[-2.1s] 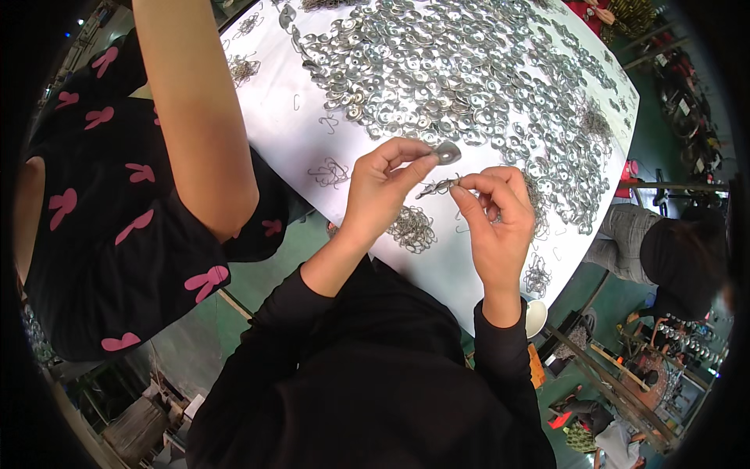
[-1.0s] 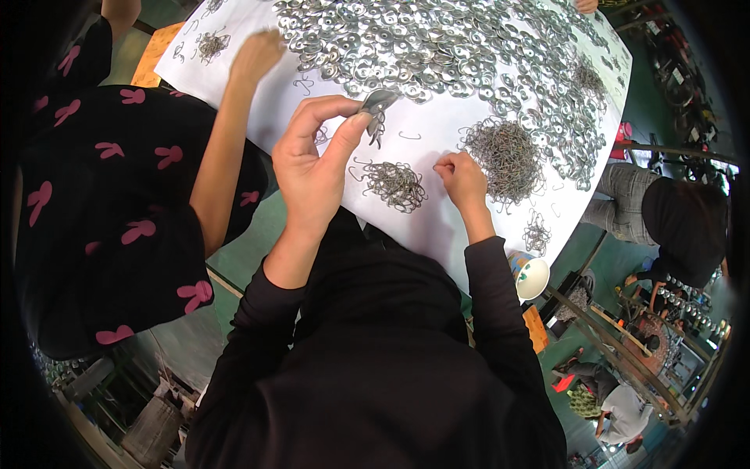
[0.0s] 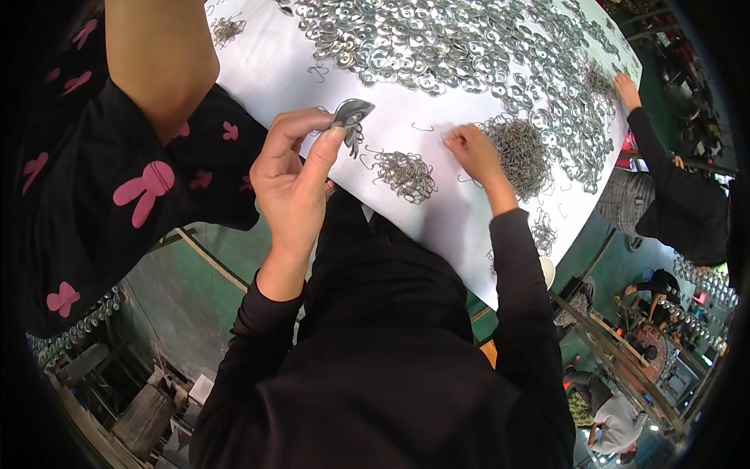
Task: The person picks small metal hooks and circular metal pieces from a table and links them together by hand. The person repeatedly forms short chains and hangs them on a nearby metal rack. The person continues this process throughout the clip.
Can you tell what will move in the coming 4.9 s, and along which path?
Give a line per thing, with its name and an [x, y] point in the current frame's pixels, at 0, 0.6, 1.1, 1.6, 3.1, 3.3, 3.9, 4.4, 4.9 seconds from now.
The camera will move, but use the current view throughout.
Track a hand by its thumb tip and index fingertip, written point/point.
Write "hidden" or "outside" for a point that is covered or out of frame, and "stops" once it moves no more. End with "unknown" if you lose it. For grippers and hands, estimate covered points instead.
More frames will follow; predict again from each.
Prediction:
chain of metal discs and hooks: [352, 122] [338, 182] [339, 243] [350, 262] [387, 207] [415, 202] [490, 168] [439, 116] [421, 102]
round metal disc: [353, 111] [323, 171] [323, 241] [337, 266] [387, 206] [415, 202] hidden hidden hidden
round metal disc: hidden hidden hidden hidden hidden hidden hidden [442, 95] [425, 94]
small wire hook: hidden hidden hidden hidden [414, 210] [446, 184] [518, 186] [454, 116] hidden
left hand: [339, 134]/[329, 122] [303, 182]/[305, 173] [306, 248]/[308, 237] [325, 274]/[321, 264] [368, 214]/[365, 203] [397, 212]/[394, 199] [423, 90]/[428, 82] [428, 103]/[433, 93] [412, 108]/[418, 85]
right hand: [445, 143]/[451, 142] [424, 144]/[427, 142] [491, 273]/[498, 274] [477, 190]/[482, 177] [412, 225]/[412, 221] [437, 201]/[439, 203] [510, 190]/[520, 185] [451, 127]/[457, 119] [421, 123]/[433, 112]

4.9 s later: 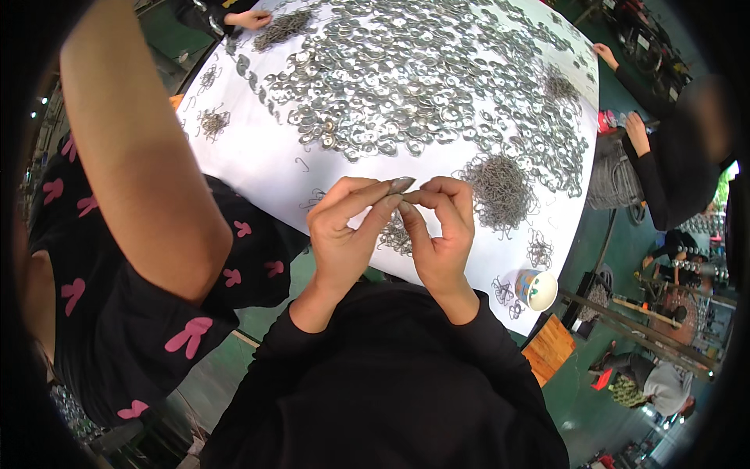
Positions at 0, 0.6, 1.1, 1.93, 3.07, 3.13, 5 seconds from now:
chain of metal discs and hooks: [400, 191] [382, 192] [384, 189] [372, 206] [384, 208] [377, 211] [424, 213]
round metal disc: [401, 185] [379, 190] [378, 192] [367, 204] hidden hidden hidden
left hand: [393, 199]/[394, 181] [373, 204]/[369, 186] [367, 206]/[363, 186] [358, 221]/[354, 205] [360, 233]/[358, 217] [368, 226]/[366, 210] [384, 173]/[385, 162]
right hand: [404, 207]/[411, 196] [454, 190]/[457, 181] [482, 127]/[483, 119] [460, 214]/[461, 211] [436, 210]/[437, 208] [437, 210]/[438, 207] [456, 217]/[462, 215]

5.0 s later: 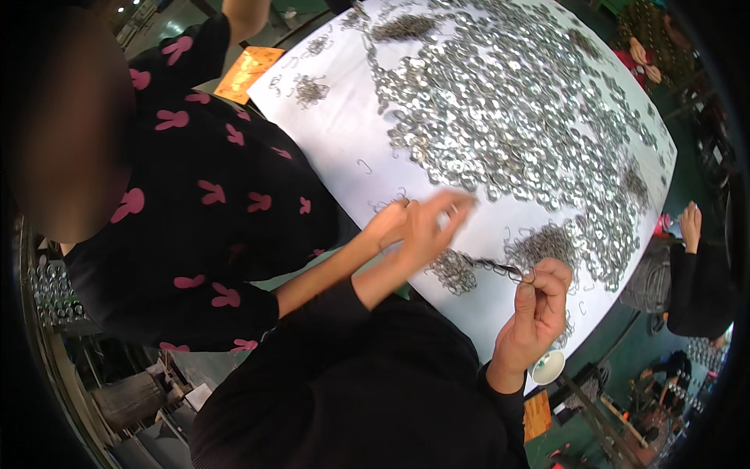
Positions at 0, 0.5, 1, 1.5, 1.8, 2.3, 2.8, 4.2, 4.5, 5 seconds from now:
chain of metal discs and hooks: [495, 267] [518, 274] [528, 273] [531, 274] [536, 278] [534, 289] [526, 294] [402, 328] [364, 351] [342, 355]
round metal disc: hidden hidden [541, 229] [535, 273] [534, 283] hidden hidden hidden hidden hidden
left hand: [465, 211]/[469, 201] [450, 181]/[449, 176] [537, 233]/[544, 211] [522, 287]/[529, 254] [516, 295]/[527, 270] [515, 304]/[526, 289] [510, 312]/[520, 299] [385, 333]/[400, 344] [346, 356]/[360, 365] [329, 366]/[337, 370]
right hand: [519, 281]/[525, 281] [536, 291]/[541, 289] [537, 287]/[541, 281] [523, 288]/[520, 281] [517, 286]/[518, 287] [520, 295]/[517, 295] [514, 299]/[512, 300] [508, 318]/[508, 312] [481, 322]/[484, 320] [351, 452]/[343, 468]

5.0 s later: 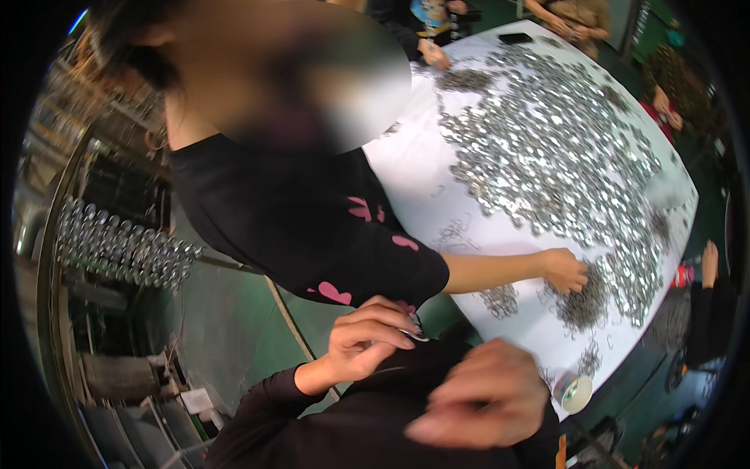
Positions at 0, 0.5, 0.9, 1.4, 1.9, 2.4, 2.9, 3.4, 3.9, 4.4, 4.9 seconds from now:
chain of metal discs and hooks: [414, 328] [419, 338] [435, 346] [461, 346] [465, 352] [469, 355] [473, 349] [481, 348] [482, 343] [479, 343] [468, 339]
small wire hook: hidden hidden hidden hidden hidden hidden [517, 330] [493, 346] [489, 347] hidden hidden
left hand: [397, 341]/[408, 342] [400, 343]/[410, 346] [422, 352]/[429, 356] [441, 360]/[445, 364] [447, 364]/[452, 367] [455, 369]/[459, 371] [463, 355]/[468, 344] [474, 350]/[477, 336] [474, 350]/[481, 338] [489, 216]/[484, 210] [487, 278]/[485, 275]
right hand: [423, 412]/[422, 420] outside [557, 339]/[559, 332] [544, 317]/[551, 309] [533, 308]/[540, 302] [539, 303]/[542, 297] [518, 337]/[518, 333] [488, 355]/[489, 356] [487, 351]/[490, 348] [474, 364]/[479, 360] [466, 353]/[471, 350]

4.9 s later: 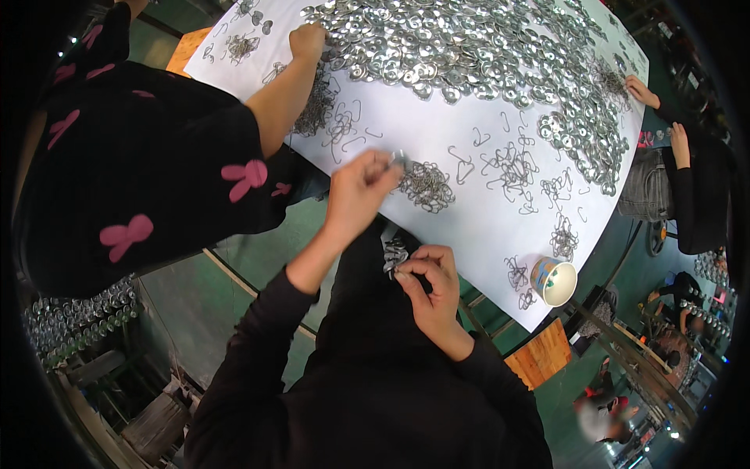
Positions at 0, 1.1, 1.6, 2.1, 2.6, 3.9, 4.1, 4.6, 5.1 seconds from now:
chain of metal discs and hooks: [395, 256] [381, 243] [380, 253] [383, 246] [381, 246] [392, 233] [393, 232] [388, 239] [391, 242]
round metal disc: [398, 161] [378, 252] [379, 257] [386, 250] hidden hidden hidden hidden hidden
small wire hook: hidden hidden hidden [417, 243] [399, 239] hidden hidden hidden hidden
left hand: [397, 170]/[394, 167] [369, 262]/[368, 252] [371, 269]/[368, 259] [378, 262]/[373, 252] [378, 261]/[372, 254] [365, 82]/[361, 77] [360, 86]/[357, 82] [379, 230]/[382, 223] [376, 249]/[378, 240]
right hand: [398, 274]/[403, 268] [481, 149]/[482, 149] [501, 117]/[508, 117] [417, 240]/[418, 238] [398, 236]/[404, 240] [405, 245]/[407, 242] [400, 246]/[405, 243] [394, 242]/[400, 240] [395, 251]/[403, 250]

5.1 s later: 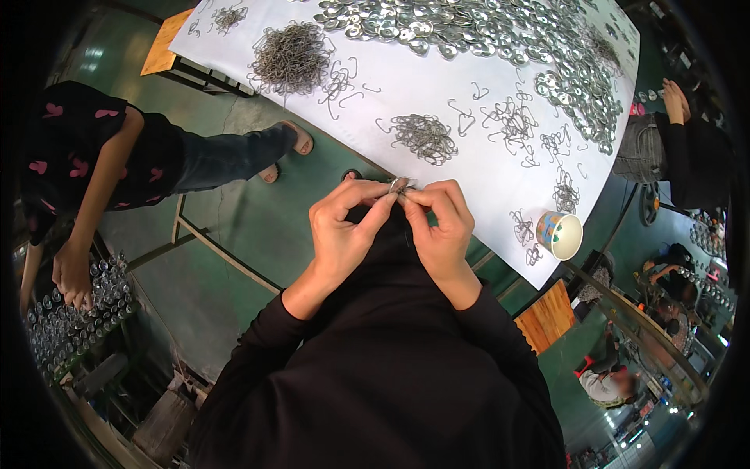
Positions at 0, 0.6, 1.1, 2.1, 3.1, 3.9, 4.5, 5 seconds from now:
chain of metal discs and hooks: [400, 189] [394, 194] [393, 193] [393, 195] [392, 192] [396, 182] [379, 179] [386, 182]
round metal disc: hidden hidden hidden hidden [398, 180] [395, 183] [379, 179] [383, 179]
left hand: [384, 197]/[386, 187] [385, 205]/[383, 198] [383, 207]/[382, 198] [379, 53]/[379, 43] [390, 182]/[390, 175] [390, 191]/[394, 178] [376, 190]/[382, 173] [379, 192]/[386, 170]
right hand: [404, 198]/[413, 196] [486, 103]/[486, 96] [448, 141]/[445, 143] [406, 209]/[413, 205] [401, 196]/[406, 193] [448, 163]/[450, 156] [478, 136]/[480, 134] [409, 180]/[408, 180]

